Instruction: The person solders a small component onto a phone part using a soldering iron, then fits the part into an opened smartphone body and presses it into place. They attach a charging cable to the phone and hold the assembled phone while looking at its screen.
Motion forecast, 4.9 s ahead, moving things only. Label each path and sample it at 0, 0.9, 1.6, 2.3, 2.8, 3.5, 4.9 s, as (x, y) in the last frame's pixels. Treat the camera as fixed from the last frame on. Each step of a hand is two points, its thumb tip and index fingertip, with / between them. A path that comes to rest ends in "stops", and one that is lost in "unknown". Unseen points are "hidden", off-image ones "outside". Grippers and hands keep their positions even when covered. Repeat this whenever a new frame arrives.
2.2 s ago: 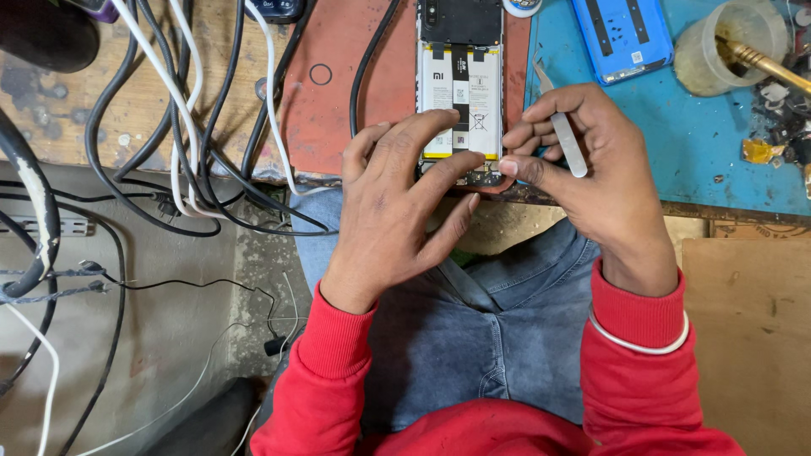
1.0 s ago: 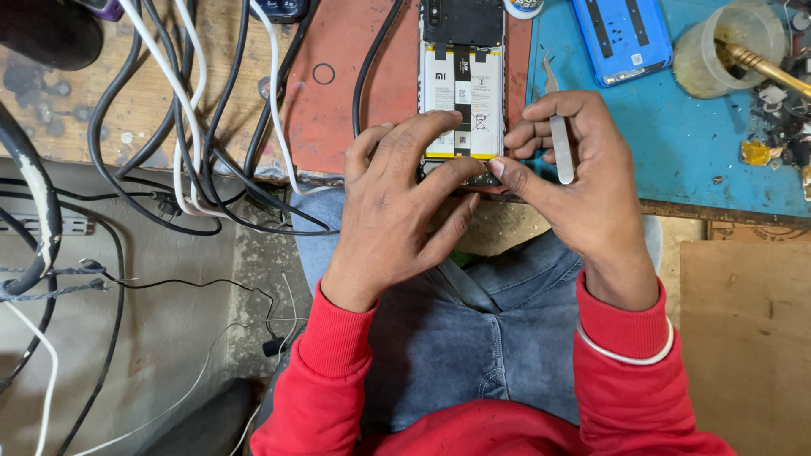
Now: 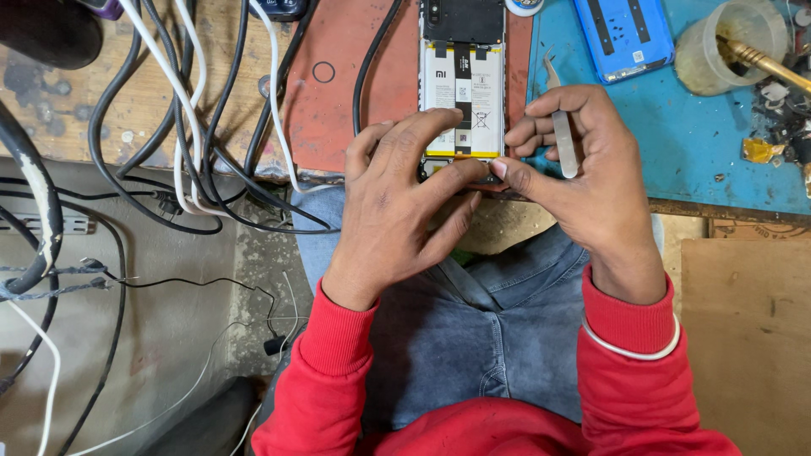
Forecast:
curved metal tweezers: (560, 122) (560, 121) (560, 121) (555, 117) (557, 115) (554, 117) (545, 110)
left hand: (474, 201)/(479, 169) (476, 202)/(479, 168) (481, 203)/(485, 169) (473, 198)/(464, 157) (474, 203)/(482, 172) (473, 201)/(483, 169) (466, 193)/(465, 159)

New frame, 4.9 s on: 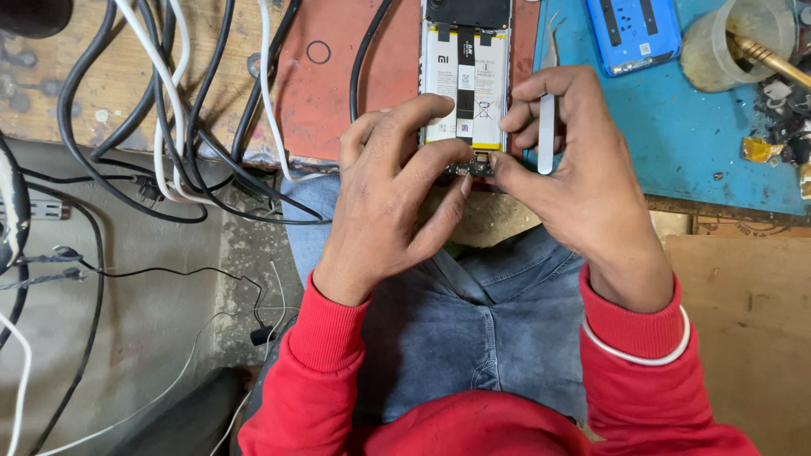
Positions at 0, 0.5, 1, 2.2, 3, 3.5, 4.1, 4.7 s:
curved metal tweezers: (547, 101) (553, 100) (547, 99) (560, 113) (546, 184) (489, 210) (585, 198) (591, 141)
small charging circuit board: (471, 167) (473, 168) (472, 166) (491, 168) stops
left hand: (464, 186)/(465, 150) (463, 187)/(465, 154) (462, 186)/(462, 154) (468, 190)/(483, 166) stops
right hand: (492, 161)/(524, 94) (494, 162)/(527, 95) (495, 164)/(523, 98) (535, 150)/(547, 113) (530, 222)/(532, 187) (485, 245)/(496, 211) (541, 184)/(557, 158) (541, 159)/(581, 133)

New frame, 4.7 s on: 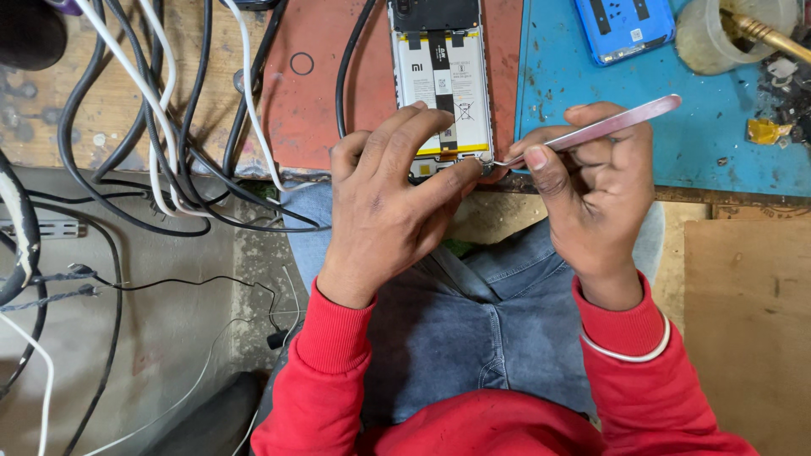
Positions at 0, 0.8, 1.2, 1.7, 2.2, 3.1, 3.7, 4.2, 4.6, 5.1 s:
curved metal tweezers: (585, 133) (575, 126) (573, 132) (543, 193) (585, 150) (617, 106) (574, 94) stops
left hand: (457, 189)/(476, 164) (460, 186)/(478, 162) (456, 186)/(477, 163) (457, 189)/(477, 162) (460, 187)/(478, 164) (456, 191)/(480, 166) (451, 199)/(478, 167) (451, 195)/(481, 161) (460, 187)/(479, 162) (458, 195)/(460, 140)
right hand: (535, 154)/(575, 126) (520, 155)/(543, 123) (518, 155)/(543, 129) (505, 176)/(527, 160) (530, 155)/(557, 136) (577, 132)/(606, 98) (561, 111)/(578, 95) (560, 109)/(574, 96) (559, 111)/(575, 91) (559, 108)/(581, 90)

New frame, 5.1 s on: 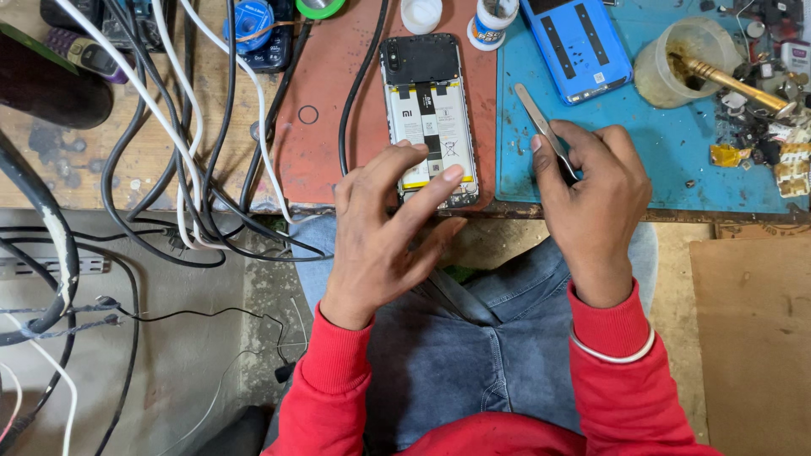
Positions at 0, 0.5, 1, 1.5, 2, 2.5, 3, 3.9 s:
opened smartphone: (428, 120) (428, 120) (428, 120) (428, 120) (428, 120) (428, 120) (449, 122) (449, 119)
white charging cable: (276, 185) (278, 200) (318, 231) (392, 301) (407, 278) (437, 257) (348, 247) (341, 246)
left hand: (450, 222)/(446, 173) (350, 240)/(325, 222) (369, 249)/(370, 241) (349, 265)/(369, 256) (294, 263)/(254, 245) (409, 222)/(420, 192) (448, 233)/(482, 200) (476, 225)/(484, 199)
right hand: (540, 141)/(557, 125) (546, 141)/(567, 127) (476, 279)/(470, 266) (487, 236)/(478, 229) (642, 277)/(607, 275) (521, 265)/(515, 233) (505, 238)/(517, 222) (494, 240)/(508, 226)

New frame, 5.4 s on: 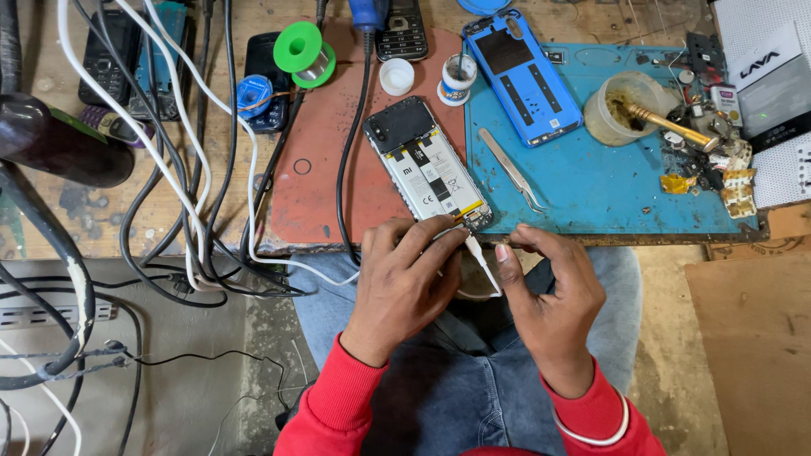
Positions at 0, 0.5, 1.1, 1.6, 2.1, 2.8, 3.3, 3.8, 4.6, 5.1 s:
opened smartphone: (426, 166) (426, 167) (425, 170) (420, 180) (418, 182) (419, 186) (407, 188) (404, 191) (407, 190) (404, 198)
left hand: (453, 257)/(462, 231) (433, 274)/(443, 213) (423, 270)/(409, 200) (429, 266)/(407, 201) (427, 261)/(402, 199) (396, 242)/(363, 189) (342, 222)/(331, 190) (348, 229)/(321, 191) (347, 234)/(330, 211) (411, 233)/(398, 200)
right hand: (503, 248)/(523, 230) (477, 238)/(505, 205) (423, 241)/(470, 173) (428, 249)/(472, 174) (428, 247)/(469, 176) (448, 240)/(472, 147) (448, 243)/(469, 149) (455, 257)/(458, 200) (455, 255)/(462, 243) (441, 280)/(439, 259)

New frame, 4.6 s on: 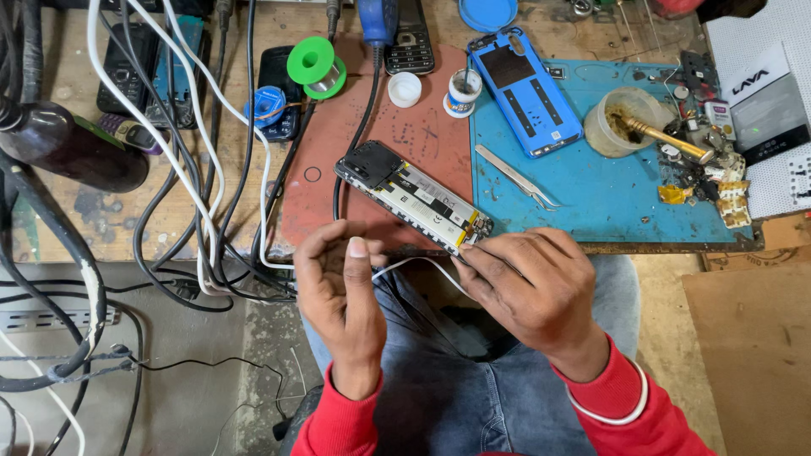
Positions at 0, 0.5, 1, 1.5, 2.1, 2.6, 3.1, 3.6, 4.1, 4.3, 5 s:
opened smartphone: (413, 199) (410, 206) (391, 210) (400, 194) (398, 186) (382, 193) stops
white charging cable: (408, 260) (408, 260) (408, 260) (429, 371) (419, 374) (410, 383) stops
left hand: (355, 240)/(339, 217) (417, 240)/(404, 208) (348, 233)/(367, 168) (328, 214)/(345, 150) (354, 206)/(394, 174) (331, 214)/(408, 179) (329, 215)/(403, 178) stops
right hand: (461, 262)/(468, 250) (447, 286)/(446, 265) (450, 304)/(444, 273) (469, 267)/(460, 220) (458, 255)/(445, 223) (438, 267)/(435, 230) (477, 261)/(470, 239) (472, 261)/(468, 241) (468, 267)/(467, 245) (467, 268)/(467, 246) (464, 272)/(466, 246)

